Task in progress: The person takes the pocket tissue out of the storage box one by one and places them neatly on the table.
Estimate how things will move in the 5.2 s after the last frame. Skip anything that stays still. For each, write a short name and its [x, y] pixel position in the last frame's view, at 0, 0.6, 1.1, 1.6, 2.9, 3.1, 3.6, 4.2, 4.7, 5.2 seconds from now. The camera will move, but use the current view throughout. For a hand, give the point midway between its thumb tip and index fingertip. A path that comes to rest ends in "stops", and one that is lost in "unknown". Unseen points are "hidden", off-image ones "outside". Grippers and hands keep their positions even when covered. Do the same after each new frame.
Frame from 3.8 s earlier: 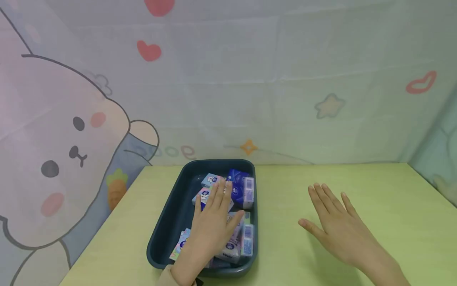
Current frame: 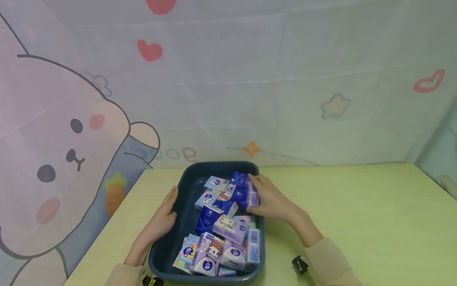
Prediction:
purple cartoon pocket tissue pack: [253, 195] [260, 186] [264, 186] [271, 183] [278, 194] [278, 195] stops
right hand: [245, 187] [258, 179] [262, 182] [269, 179] [276, 190] [276, 191] [276, 191] [274, 190] [272, 185] [269, 175]

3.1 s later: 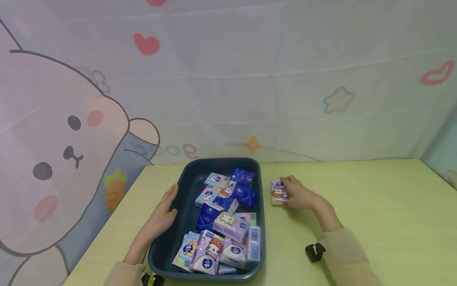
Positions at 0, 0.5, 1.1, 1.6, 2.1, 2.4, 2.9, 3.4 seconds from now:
right hand: [277, 188] [277, 189] [276, 188] [273, 182] [270, 172] [263, 167] [244, 168] [241, 171]

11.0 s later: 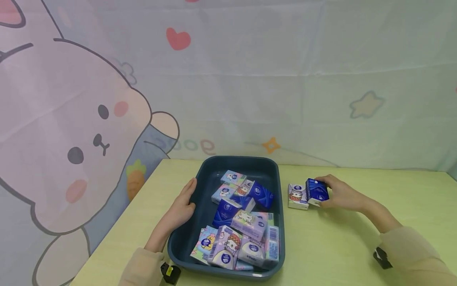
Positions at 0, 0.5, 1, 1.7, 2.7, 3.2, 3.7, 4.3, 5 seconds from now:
right hand: [309, 188] [311, 192] [309, 194] [309, 195] [304, 187] [296, 179] [283, 172] [262, 173] [250, 173]

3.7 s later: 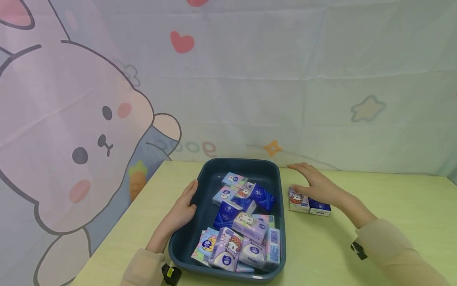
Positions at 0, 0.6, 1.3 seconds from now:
right hand: [284, 174] [263, 175] [251, 175]

